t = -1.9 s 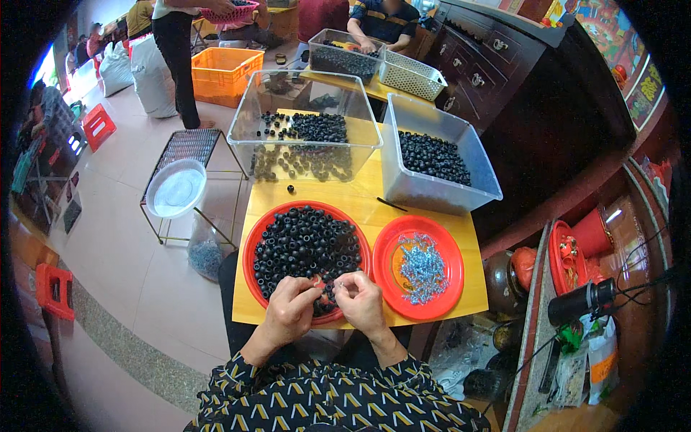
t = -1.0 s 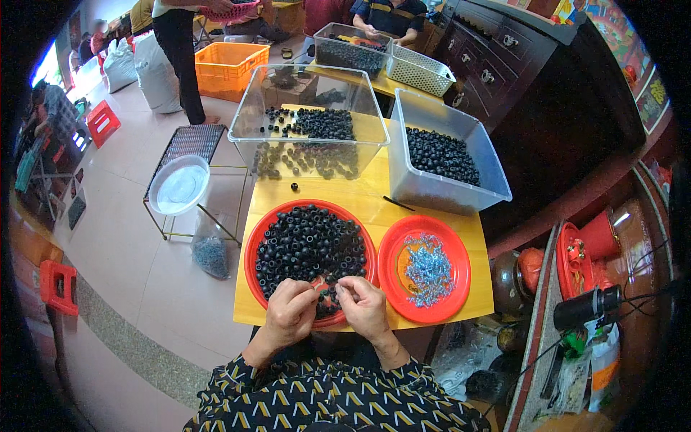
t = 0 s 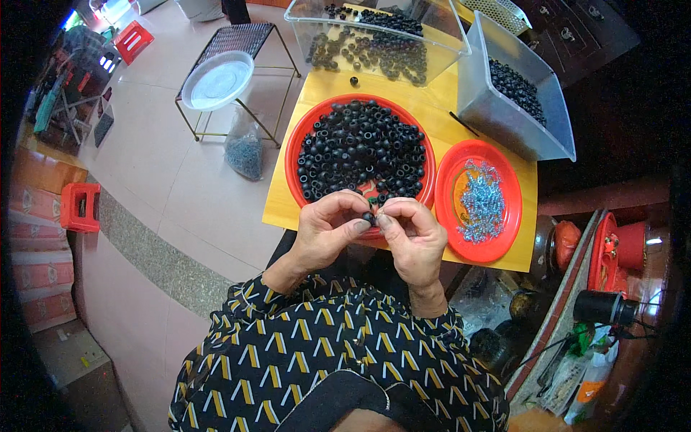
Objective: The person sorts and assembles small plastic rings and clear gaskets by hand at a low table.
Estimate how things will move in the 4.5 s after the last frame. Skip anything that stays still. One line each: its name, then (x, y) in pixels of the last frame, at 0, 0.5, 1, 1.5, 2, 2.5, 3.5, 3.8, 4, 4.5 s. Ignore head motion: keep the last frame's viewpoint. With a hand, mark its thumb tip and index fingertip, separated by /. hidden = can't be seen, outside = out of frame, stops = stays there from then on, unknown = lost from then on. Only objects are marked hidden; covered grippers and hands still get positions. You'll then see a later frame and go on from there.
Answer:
black round plastic shell: (368, 218) (353, 218) (325, 206) (326, 207) (327, 207) (330, 207) (359, 221) (360, 224) (360, 226) (362, 233)
small black plastic insert: hidden hidden hidden hidden hidden hidden (378, 222) (370, 224) (367, 225) (368, 234)
left hand: (365, 226)/(368, 211) (352, 223)/(353, 212) (320, 213)/(321, 200) (322, 212)/(323, 198) (320, 213)/(322, 200) (324, 214)/(325, 200) (352, 225)/(355, 211) (355, 229)/(361, 218) (355, 230)/(362, 220) (362, 239)/(366, 226)
right hand: (383, 216)/(385, 211) (398, 221)/(399, 207) (379, 199)/(375, 191) (371, 195)/(364, 188) (356, 199)/(356, 195) (357, 196)/(360, 195) (386, 222)/(382, 211) (378, 227)/(377, 215) (374, 228)/(373, 219) (376, 236)/(372, 225)

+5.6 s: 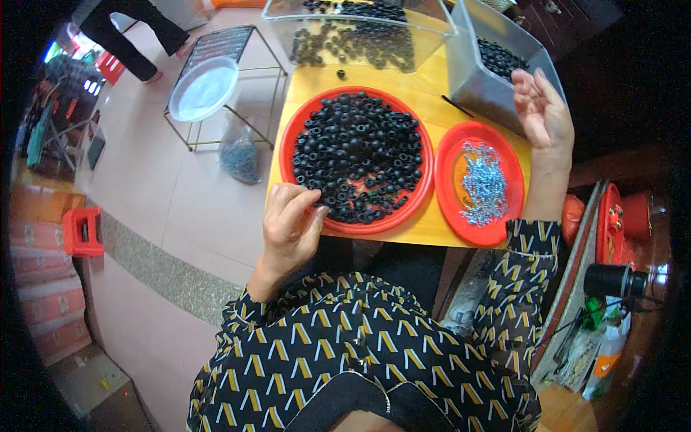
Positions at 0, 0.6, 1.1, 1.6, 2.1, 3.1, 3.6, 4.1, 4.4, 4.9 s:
black round plastic shell: hidden hidden (358, 209) (357, 210) (357, 218) hidden hidden hidden hidden (405, 214)
small bunch of metal springs: hidden hidden hidden (475, 186) (475, 186) (452, 193) (467, 176) (471, 178) (471, 196) (421, 210)
left hand: (325, 214)/(320, 197) (330, 182)/(330, 171) (361, 216)/(361, 201) (354, 216)/(357, 204) (358, 224)/(360, 209) (448, 198)/(446, 192) (459, 162)/(460, 170) (455, 159)/(454, 154) (436, 184)/(439, 173) (406, 220)/(412, 202)
right hand: (539, 77)/(522, 72) (487, 195)/(488, 188) (465, 194)/(469, 192) (478, 193)/(474, 185) (481, 184)/(476, 183) (462, 190)/(452, 195) (470, 176)/(467, 173) (477, 180)/(473, 174) (475, 199)/(472, 192) (427, 213)/(424, 207)

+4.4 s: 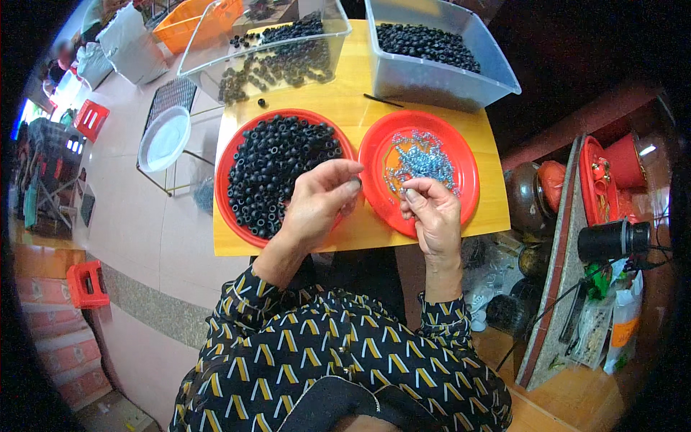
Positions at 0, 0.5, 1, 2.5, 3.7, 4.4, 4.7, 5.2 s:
black round plastic shell: hidden (326, 222) hidden hidden hidden hidden (279, 202) (280, 225)
small bunch of metal springs: (405, 189) (343, 215) (320, 216) (310, 194) (305, 184) (327, 190) (293, 201) hidden
left hand: (358, 185)/(362, 173) (327, 228)/(333, 208) (310, 219)/(315, 214) (304, 195)/(308, 201) (299, 190)/(300, 187) (289, 178)/(291, 178) (272, 202)/(277, 190) (280, 228)/(280, 214)
right hand: (410, 190)/(406, 184) (349, 216)/(347, 211) (325, 212)/(321, 214) (313, 196)/(315, 194) (309, 187)/(308, 195) (330, 191)/(331, 189) (298, 203)/(299, 198) (286, 223)/(290, 217)

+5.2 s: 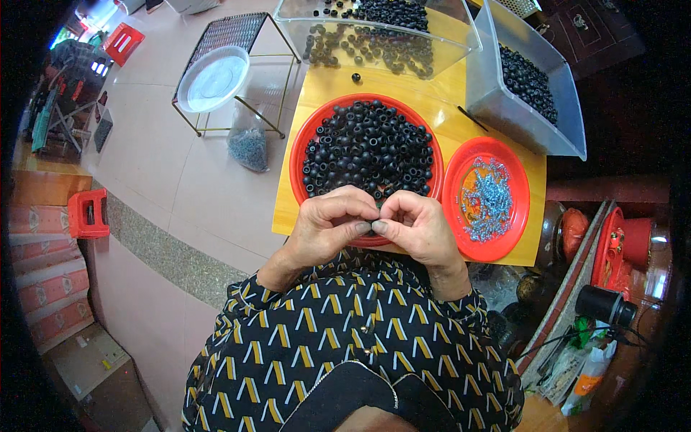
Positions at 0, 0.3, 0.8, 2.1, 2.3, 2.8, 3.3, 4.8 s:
black round plastic shell: (370, 226) (343, 211) (336, 213) (358, 213) (360, 212) (361, 210) (368, 215) (372, 232)
small black plastic insert: hidden hidden hidden (406, 204) (405, 205) (381, 209) (378, 216) (379, 233)
left hand: (368, 228)/(375, 216) (341, 220)/(346, 206) (331, 220)/(336, 202) (352, 220)/(355, 205) (355, 219)/(358, 206) (360, 220)/(363, 203) (365, 222)/(370, 207) (371, 238)/(375, 226)
right hand: (376, 225)/(380, 219) (375, 282)/(367, 275) unknown

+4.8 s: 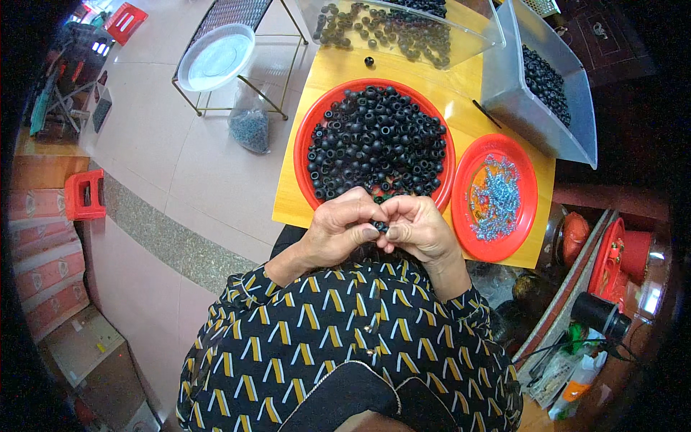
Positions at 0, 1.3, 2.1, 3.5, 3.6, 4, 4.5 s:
black round plastic shell: (379, 226) (377, 211) (379, 232) hidden hidden (386, 209) (568, 131)
left hand: (377, 232)/(382, 220) (374, 218)/(379, 205) (379, 238)/(383, 227) (394, 234)/(397, 204) (394, 226)/(396, 202) (338, 185)/(365, 168) (334, 189)/(330, 178)
right hand: (390, 229)/(379, 215) (389, 218)/(392, 210) (385, 239)/(378, 227) (367, 226)/(359, 219) (370, 221)/(365, 221) (386, 217)/(373, 196) (564, 131)/(564, 117)

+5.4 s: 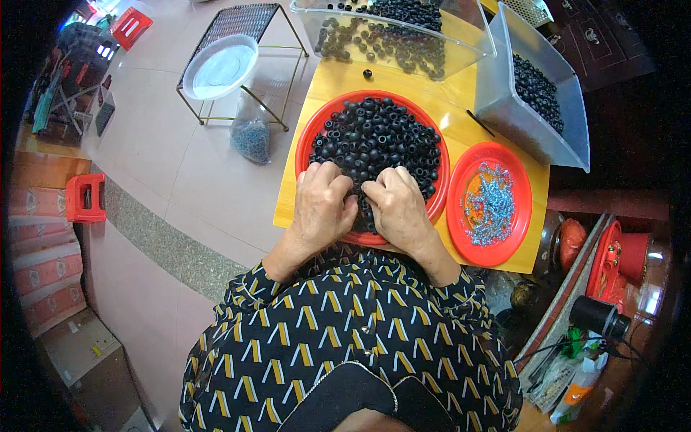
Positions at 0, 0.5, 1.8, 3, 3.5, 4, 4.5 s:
black round plastic shell: hidden hidden (368, 215) (357, 204) (352, 203) (357, 203) (369, 207)
left hand: (349, 198)/(348, 187) (349, 195)/(347, 185) (365, 224)/(367, 209) (353, 213)/(354, 195) (348, 209)/(350, 193) (353, 208)/(356, 193) (363, 215)/(369, 200)
right hand: (376, 197)/(374, 196) (374, 197)/(375, 196) (379, 217)/(378, 218) (436, 195)/(436, 192) (411, 217)/(409, 210) (406, 212)/(406, 206) (392, 209)/(390, 205)

